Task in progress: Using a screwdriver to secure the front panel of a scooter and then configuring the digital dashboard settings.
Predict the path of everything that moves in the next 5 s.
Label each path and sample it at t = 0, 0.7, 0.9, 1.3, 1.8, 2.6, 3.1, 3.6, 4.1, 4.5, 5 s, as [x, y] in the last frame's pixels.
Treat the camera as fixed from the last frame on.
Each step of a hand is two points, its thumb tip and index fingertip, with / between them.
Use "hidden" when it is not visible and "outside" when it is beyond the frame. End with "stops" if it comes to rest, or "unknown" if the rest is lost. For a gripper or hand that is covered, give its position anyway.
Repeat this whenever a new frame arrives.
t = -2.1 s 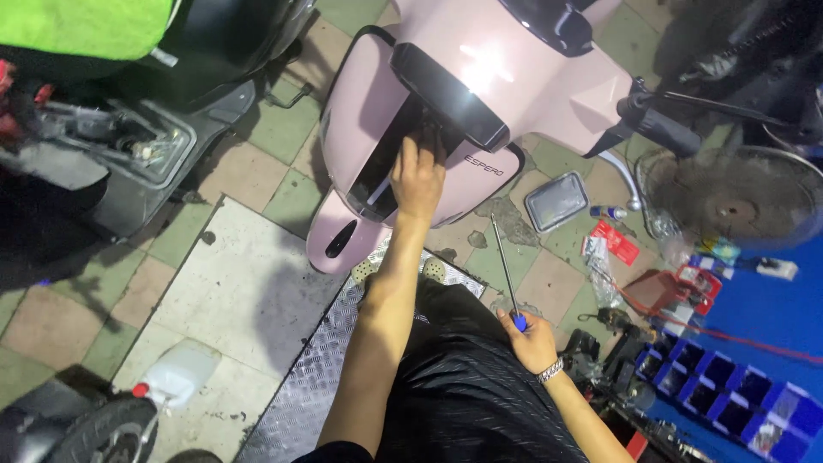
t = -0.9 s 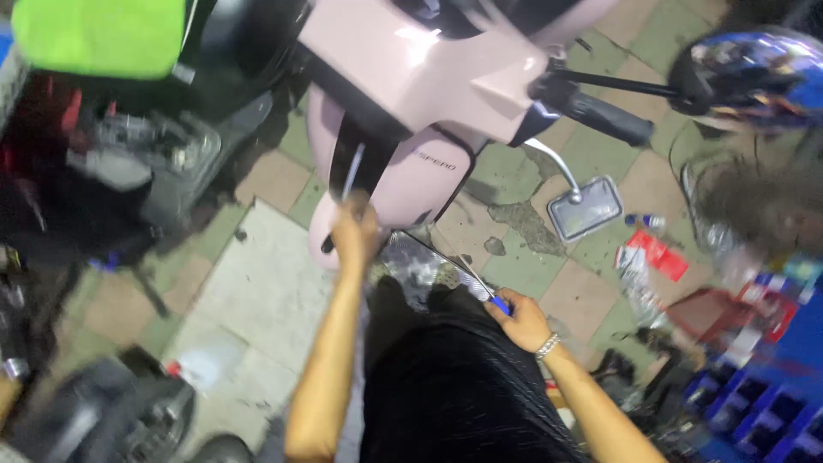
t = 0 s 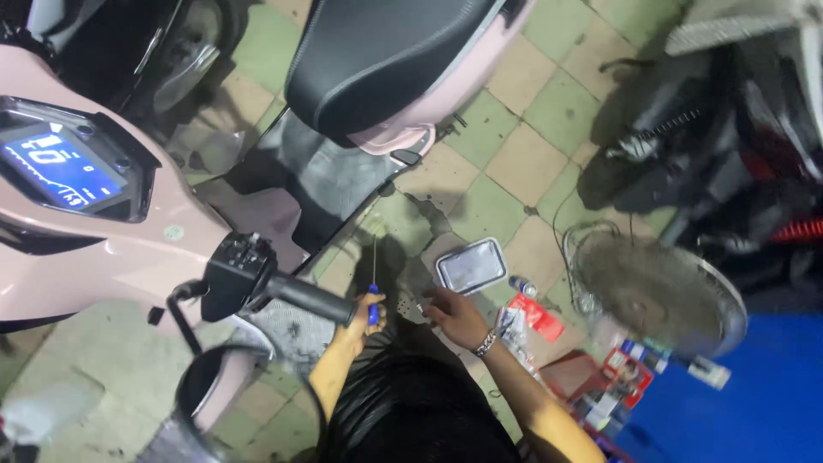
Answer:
blue-handled screwdriver: [374, 286] [346, 206] [321, 202] [353, 360] [344, 391] [344, 386] stops
left hand: [384, 297]/[381, 301] [339, 185]/[334, 190] [300, 180]/[307, 188] [272, 259]/[220, 318] [283, 265]/[255, 312] [274, 271]/[254, 318] stops
right hand: [422, 310]/[419, 297] [290, 123]/[283, 125] [219, 103]/[211, 106] [143, 125]/[123, 137] [74, 46]/[12, 2] [64, 30]/outside [63, 30]/outside [59, 30]/outside [57, 32]/outside [62, 26]/outside [63, 27]/outside

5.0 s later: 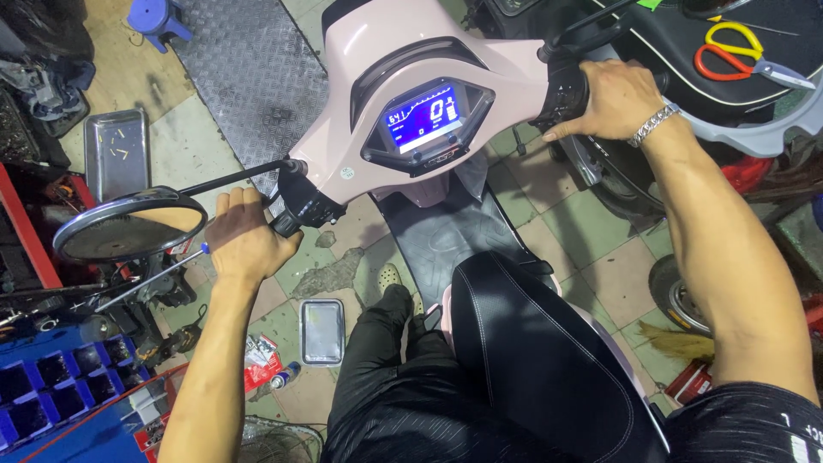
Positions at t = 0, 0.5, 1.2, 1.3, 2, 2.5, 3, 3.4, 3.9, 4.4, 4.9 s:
blue-handled screwdriver: [157, 277] [173, 278] [186, 278] [186, 278] [191, 275] [192, 281] [193, 277] [191, 279] [184, 277] [156, 339] hidden
left hand: [295, 231]/[257, 208] [296, 231]/[262, 175] [298, 235]/[270, 213] [297, 235]/[270, 213] [297, 236]/[271, 215] [297, 231]/[268, 183] [296, 229]/[269, 177] [297, 233]/[268, 185] [299, 226]/[264, 182] [256, 274]/[231, 260] outside
right hand: [548, 142]/[587, 87] [548, 141]/[585, 85] [551, 140]/[582, 81] [552, 139]/[585, 84] [587, 104]/[587, 75] [585, 95]/[584, 69] [581, 109]/[596, 54] [489, 156]/[494, 152] [503, 167]/[500, 171] [420, 246]/[420, 255] [313, 407]/[317, 415]

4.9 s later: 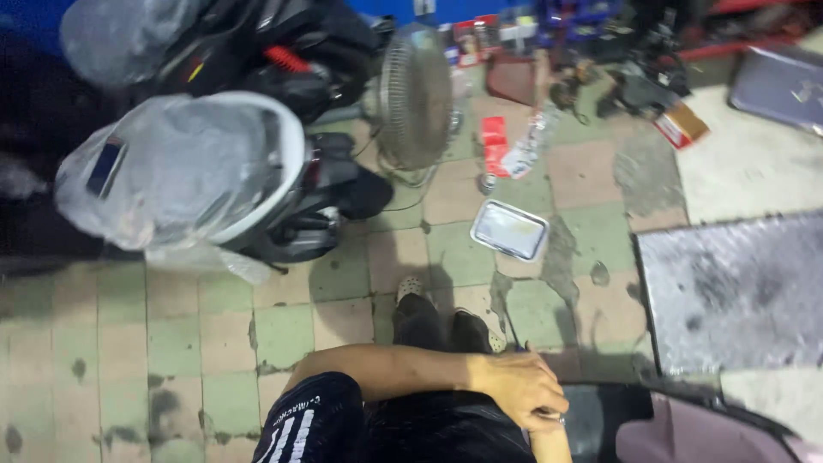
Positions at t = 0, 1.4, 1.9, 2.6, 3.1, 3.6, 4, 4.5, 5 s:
blue-handled screwdriver: hidden [297, 200] [297, 202] [340, 235] [487, 355] [591, 438] hidden hidden hidden
smartphone: [105, 170] [102, 155] [101, 155] [51, 133] hidden hidden hidden hidden hidden
left hand: [559, 425]/[546, 409] [123, 178]/[104, 162] [125, 180]/[104, 162] [164, 161]/[149, 153] [476, 372]/[462, 368] [595, 436]/[597, 412] [594, 405]/[591, 393] outside outside
right hand: [544, 331]/[531, 326] [272, 210]/[270, 224] [270, 214]/[269, 227] [316, 232]/[311, 240] [484, 353]/[480, 346] outside outside outside outside

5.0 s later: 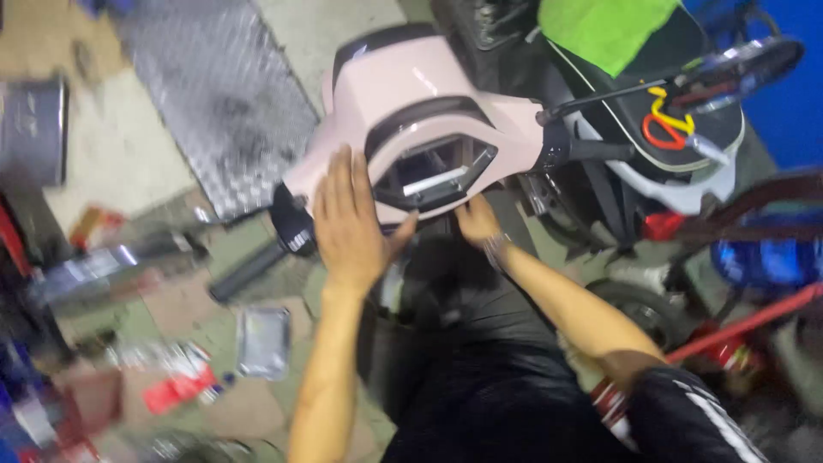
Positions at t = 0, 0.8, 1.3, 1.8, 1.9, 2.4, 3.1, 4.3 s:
left hand: [417, 220]/[361, 155] [435, 211]/[368, 154] [438, 204]/[369, 158] stops
right hand: [450, 205]/[454, 203] [435, 169]/[439, 169] [472, 237]/[483, 210] [466, 189]/[508, 110] stops

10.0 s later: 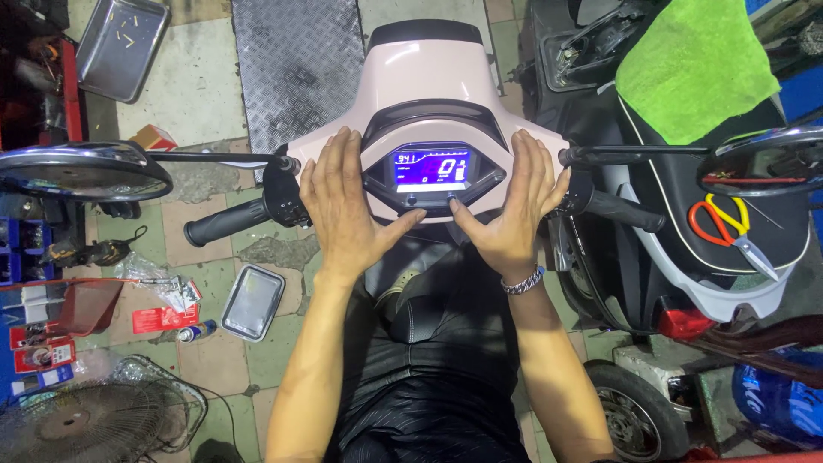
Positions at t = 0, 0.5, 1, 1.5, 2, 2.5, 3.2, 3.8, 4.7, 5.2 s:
left hand: [429, 212]/[357, 134] [415, 202]/[358, 133] stops

